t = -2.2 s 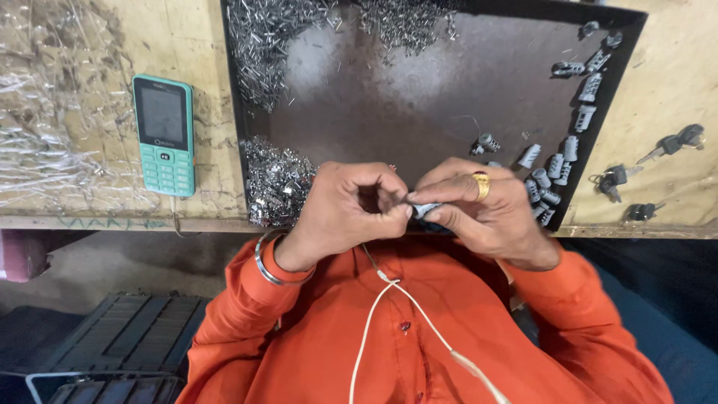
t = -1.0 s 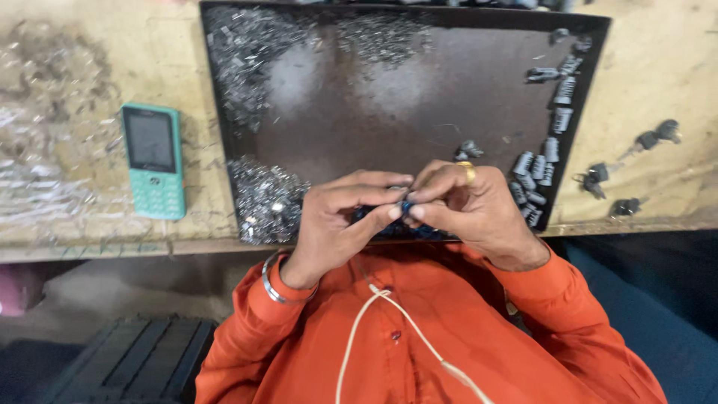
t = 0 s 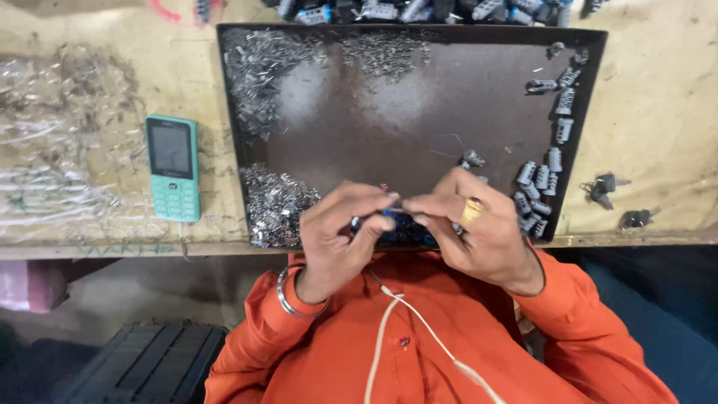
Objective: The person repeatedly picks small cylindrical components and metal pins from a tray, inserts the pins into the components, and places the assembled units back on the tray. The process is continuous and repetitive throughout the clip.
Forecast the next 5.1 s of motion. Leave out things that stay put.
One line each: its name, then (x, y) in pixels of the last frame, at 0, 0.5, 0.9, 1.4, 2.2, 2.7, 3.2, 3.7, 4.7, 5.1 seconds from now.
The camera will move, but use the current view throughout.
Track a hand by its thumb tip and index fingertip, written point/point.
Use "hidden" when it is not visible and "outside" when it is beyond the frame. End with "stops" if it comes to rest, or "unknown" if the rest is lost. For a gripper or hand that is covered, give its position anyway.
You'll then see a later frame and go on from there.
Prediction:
bunch of black-headed keys: (413, 211) (433, 210) (652, 132) stops
grey lock cylinder: (376, 215) (419, 215) (628, 122) (619, 133) stops
blue lock cap: (388, 213) (459, 189) (527, 164) (633, 127) stops
left hand: (393, 216)/(389, 198) (425, 228)/(415, 201) (308, 198)/(309, 184) (313, 217)/(298, 196) (327, 223)/(324, 211) (328, 221)/(322, 215) (344, 231)/(348, 236) (329, 228)/(330, 229) (364, 208)/(366, 205) (377, 222)/(365, 223)
right hand: (440, 208)/(432, 194) (427, 204)/(448, 195) (614, 126)/(624, 122) (358, 194)/(355, 185) (293, 117)/(295, 112) (360, 211)/(357, 207) (368, 224)/(363, 222) (282, 148)/(270, 113) (390, 213)/(391, 203) (403, 226)/(403, 218)

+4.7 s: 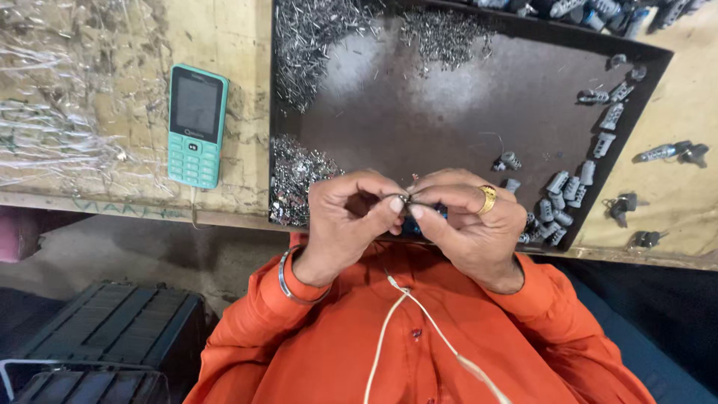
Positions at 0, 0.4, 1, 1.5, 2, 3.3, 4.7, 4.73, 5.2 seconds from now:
bunch of black-headed keys: (690, 153) (690, 153) (690, 153) (690, 153) (690, 153) hidden (690, 183) (693, 190) (416, 196)
grey lock cylinder: (655, 154) (655, 154) (655, 154) (655, 154) (655, 154) (655, 154) (654, 159) (660, 159) (373, 179)
grey lock cylinder: hidden hidden hidden (558, 182) (445, 256) (428, 237) (404, 235) (405, 235) (399, 211)
blue lock cap: (670, 149) (670, 149) (670, 149) (670, 149) (670, 149) hidden (677, 164) (677, 168) (391, 185)
left hand: (399, 200)/(401, 196) (411, 216)/(399, 215) (432, 241)/(428, 238) (413, 258)/(410, 252) (428, 266)/(422, 260) (421, 239)/(425, 220) (423, 245)/(431, 223) (424, 244)/(431, 221) (417, 219)/(412, 203)
right hand: (423, 208)/(426, 198) (432, 222)/(434, 214) (559, 181)/(565, 158) (552, 187)/(567, 176) (458, 261)/(455, 248) (419, 237)/(427, 235) (695, 167)/outside (696, 167)/outside (440, 211)/(452, 198)

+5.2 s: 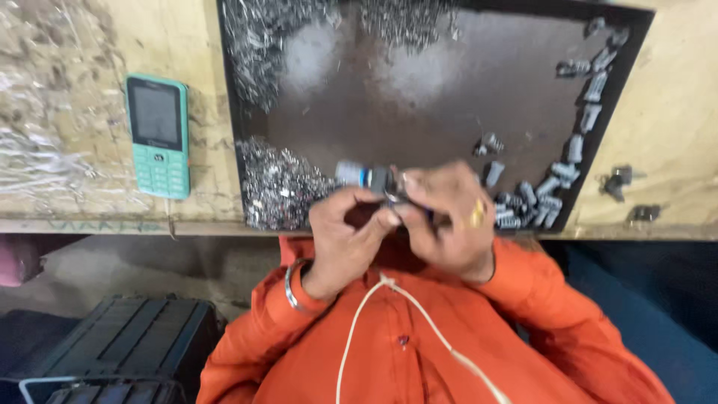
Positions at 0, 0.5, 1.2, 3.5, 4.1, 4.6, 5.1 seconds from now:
left hand: (398, 211)/(393, 194) (335, 206)/(340, 201) (336, 205)/(323, 190) (331, 202)/(327, 200) (356, 207)/(355, 206) (366, 235)/(358, 235) (380, 235)/(374, 235)

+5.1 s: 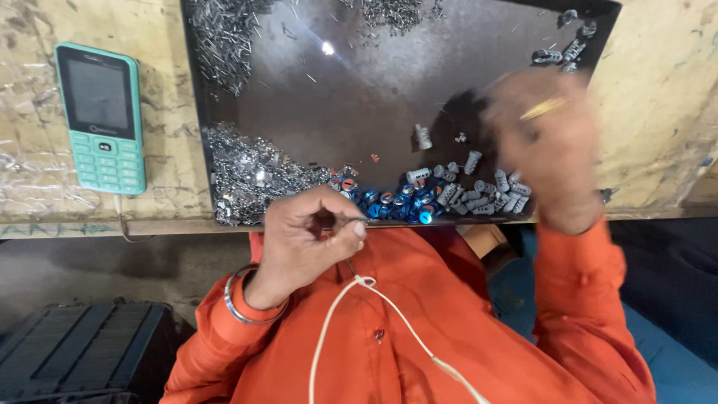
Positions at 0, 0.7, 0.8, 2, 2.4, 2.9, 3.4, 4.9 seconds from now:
bunch of black-headed keys: (574, 167) (574, 167) (574, 167) (574, 167) (574, 167) (574, 167) (584, 170) (625, 141)
grey lock cylinder: hidden (554, 96) (476, 144) (358, 204) (317, 211) (381, 201) (357, 227) (590, 142)
blue lock cap: hidden hidden hidden hidden hidden (404, 205) (379, 226) (606, 139)
left hand: (363, 224)/(356, 224) (387, 218)/(382, 213) (391, 216)/(385, 210) (356, 206)/(355, 183) (328, 209)/(326, 190) (376, 204)/(380, 186) (382, 229)/(389, 207) (410, 219)/(405, 197)
right hand: (494, 109)/(497, 89) (531, 89)/(558, 71) (473, 148)/(486, 126) (399, 198)/(389, 196) (384, 184)/(374, 173) (416, 204)/(416, 195) (575, 168)/(586, 162) (607, 124)/(617, 111)

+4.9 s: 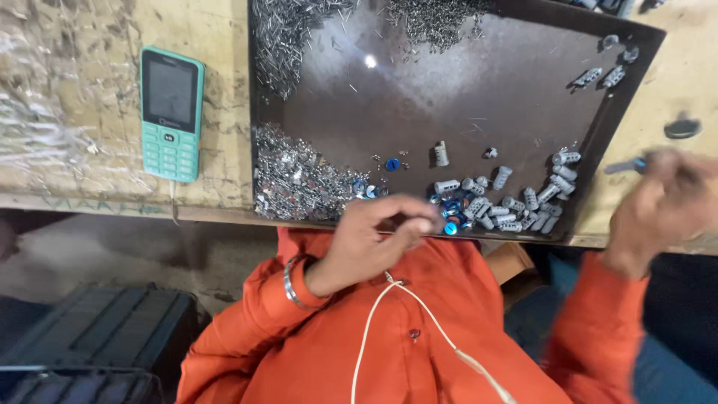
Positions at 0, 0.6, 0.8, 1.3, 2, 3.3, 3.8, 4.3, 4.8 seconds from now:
bunch of black-headed keys: (664, 168) (614, 169) stops
grey lock cylinder: (624, 166) (613, 188) stops
blue lock cap: (641, 164) hidden hidden hidden (613, 180) stops
left hand: (433, 228)/(430, 206) (369, 209)/(360, 190) (358, 192)/(348, 177) (353, 183)/(346, 175) (383, 188)/(392, 192) (354, 184)/(354, 180) (383, 197)/(382, 197) (393, 207)/(385, 209) (395, 229)/(389, 227)
right hand: (645, 150)/(656, 137) (385, 68)/(390, 58) (373, 57)/(377, 47) (426, 91)/(428, 81) (408, 188)/(409, 186) (348, 148)/(341, 138) (405, 191)/(409, 184) (415, 206)/(418, 199) (441, 206)/(459, 179)

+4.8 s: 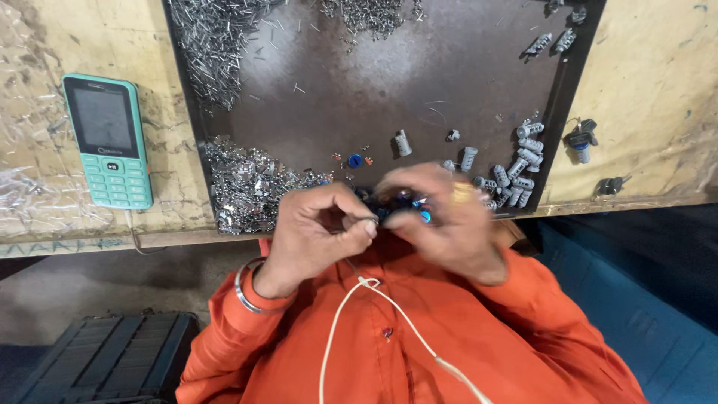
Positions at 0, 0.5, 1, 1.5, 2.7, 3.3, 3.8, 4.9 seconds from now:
bunch of black-headed keys: (581, 135) (581, 135) (581, 135) (581, 135) (581, 135) (393, 192) (367, 199) hidden
grey lock cylinder: (582, 154) (582, 154) (582, 154) (582, 154) (582, 154) (332, 202) (363, 175) hidden
grey lock cylinder: hidden (404, 180) (394, 222) (378, 191) (377, 234) (362, 214) hidden hidden
blue lock cap: (581, 146) (581, 146) (581, 146) (581, 146) hidden (361, 200) (365, 170) hidden
left hand: (365, 226)/(359, 224) (380, 223)/(373, 218) (377, 232)/(368, 225) (372, 207)/(367, 191) (385, 242)/(393, 224) (380, 219)/(377, 199) (360, 214)/(338, 183) (312, 190)/(312, 174)
right hand: (405, 196)/(419, 167) (415, 203)/(409, 189) (408, 227)/(402, 216) (385, 198)/(380, 198) (586, 148)/(588, 117) (419, 184)/(454, 157) (374, 160)/(386, 154) (443, 65)/(450, 44)

